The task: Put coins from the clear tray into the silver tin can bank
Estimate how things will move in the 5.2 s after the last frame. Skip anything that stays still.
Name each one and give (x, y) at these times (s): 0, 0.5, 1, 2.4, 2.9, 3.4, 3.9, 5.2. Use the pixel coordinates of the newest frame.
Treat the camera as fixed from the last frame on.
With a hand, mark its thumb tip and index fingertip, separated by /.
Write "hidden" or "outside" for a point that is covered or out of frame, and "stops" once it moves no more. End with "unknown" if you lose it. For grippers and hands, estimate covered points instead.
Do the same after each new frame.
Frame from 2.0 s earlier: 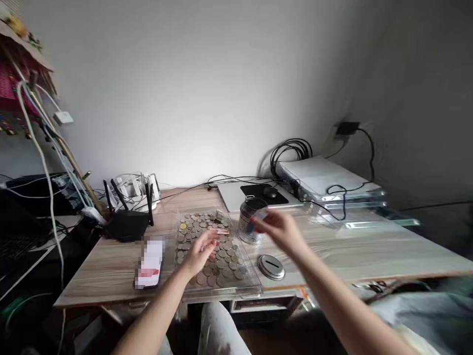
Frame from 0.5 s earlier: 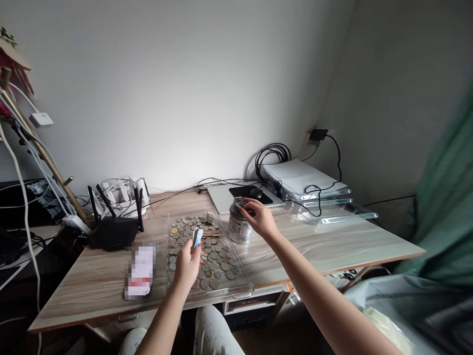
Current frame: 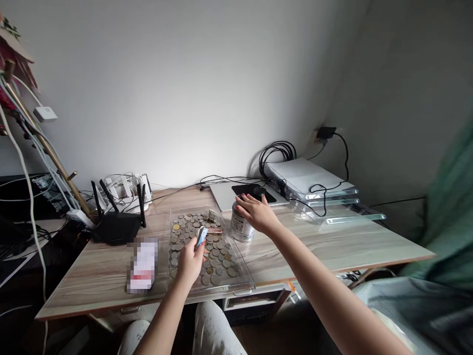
folded blue banknote: (201, 237) (220, 223) (241, 198) hidden hidden hidden hidden hidden
folded pink banknote: (214, 232) (214, 232) (214, 232) (214, 232) (207, 229) (226, 219) (241, 196) hidden
left hand: (205, 242)/(207, 244) (214, 249)/(216, 253) (212, 257)/(215, 261) (212, 258)/(214, 262) (203, 246)/(203, 240) (208, 247)/(210, 254) (208, 249)/(211, 255) (201, 249)/(206, 250)
right hand: (237, 208)/(235, 198) (222, 222)/(222, 225) (244, 199)/(245, 200) (228, 217)/(219, 211) (206, 235)/(209, 237) (228, 217)/(228, 218) (241, 194)/(245, 199) (205, 217)/(206, 212)

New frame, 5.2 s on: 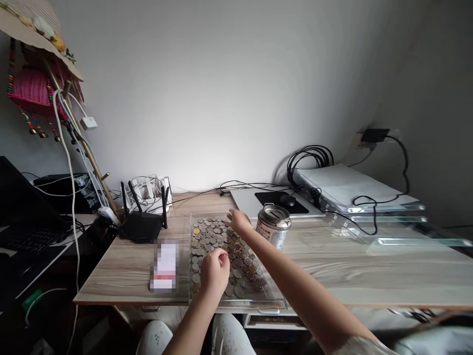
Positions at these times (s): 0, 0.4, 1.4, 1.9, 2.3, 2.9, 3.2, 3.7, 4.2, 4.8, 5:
folded green banknote: (230, 218) (225, 241) (274, 201) (269, 205) (273, 202) (285, 196) (280, 200) (274, 202) (276, 203) hidden hidden
left hand: (225, 256)/(229, 257) (231, 251)/(232, 253) (230, 256)/(233, 260) (230, 257)/(233, 261) (237, 254)/(242, 256) (274, 203)/(276, 205) (262, 200)/(264, 203) (256, 209)/(264, 207) (265, 217)/(270, 197) (240, 216)/(247, 212) (221, 238)/(224, 235)
right hand: (227, 223)/(228, 218) (223, 249)/(229, 250) (272, 209)/(276, 208) (270, 210)/(274, 212) (272, 207)/(277, 209) (277, 202)/(279, 200) (281, 209)/(282, 208) (277, 210)/(273, 197) (277, 212)/(278, 209) (279, 214)/(277, 212) (277, 217)/(274, 215)

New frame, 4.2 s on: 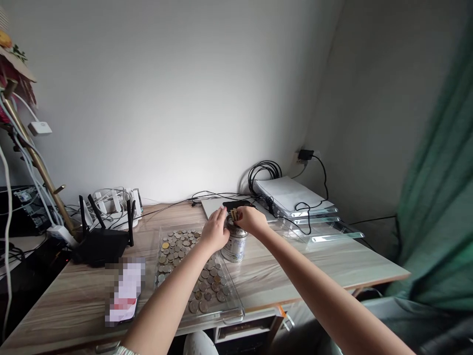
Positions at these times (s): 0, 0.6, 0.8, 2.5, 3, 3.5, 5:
handful of coins: hidden hidden hidden (184, 292) (187, 282) (188, 280) (191, 275)
left hand: (226, 228)/(230, 208) (204, 229)/(211, 224) (187, 252)/(191, 248) (189, 301)/(190, 294) (187, 272)/(187, 270) (187, 275)/(188, 271) (197, 274)/(195, 275)
right hand: (237, 221)/(237, 219) (237, 224)/(236, 222) (235, 227)/(234, 225) (206, 307)/(199, 303) (188, 271)/(187, 273) (218, 238)/(215, 239) (233, 221)/(236, 222)

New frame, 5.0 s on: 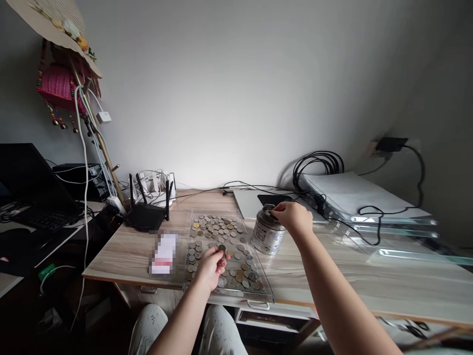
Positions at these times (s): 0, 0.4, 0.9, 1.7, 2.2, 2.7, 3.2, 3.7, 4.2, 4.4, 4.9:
handful of coins: (221, 251) (220, 257) (224, 262) (222, 261) (222, 253) (225, 257) (225, 254) (223, 261) (223, 252) (222, 252) hidden
right hand: (271, 211)/(274, 212) (224, 249)/(222, 250) (276, 213)/(275, 212) (258, 218)/(256, 217) (267, 211)/(266, 209) (248, 221)/(246, 222) (263, 211)/(261, 209) (262, 214)/(260, 214) (273, 211)/(271, 208) (239, 234)/(235, 232) (274, 211)/(274, 210)

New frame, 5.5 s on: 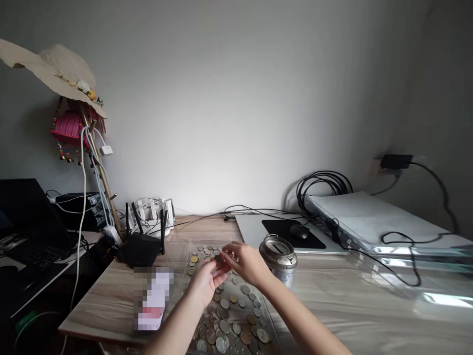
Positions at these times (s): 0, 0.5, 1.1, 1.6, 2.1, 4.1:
left hand: (219, 263)/(219, 262) (218, 245)/(224, 244) (199, 243)/(200, 247) (161, 303)/(156, 292) (202, 241)/(211, 247) (214, 266)/(215, 264)
right hand: (227, 253)/(225, 254) (255, 234)/(250, 233) (264, 229)/(262, 228) (254, 235)/(252, 236) (217, 256)/(211, 248) (235, 282)/(228, 278)

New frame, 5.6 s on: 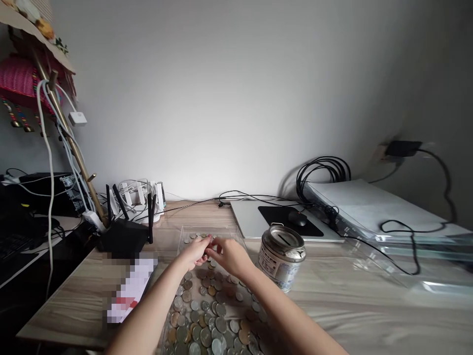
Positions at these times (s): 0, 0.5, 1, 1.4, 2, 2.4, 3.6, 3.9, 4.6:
left hand: (212, 234)/(211, 249) (217, 243)/(216, 245) (216, 249)/(217, 249) (219, 241)/(213, 249) (217, 244)/(216, 249) (219, 248)/(218, 252) (216, 240)/(213, 248) (217, 239)/(218, 251) (218, 264)/(223, 254)
right hand: (209, 250)/(212, 249) (216, 246)/(210, 244) (286, 231)/(283, 231) (252, 226)/(248, 224) (266, 220)/(263, 216) (279, 231)/(282, 235) (283, 232)/(287, 240) (231, 234)/(230, 236) (281, 230)/(281, 230)

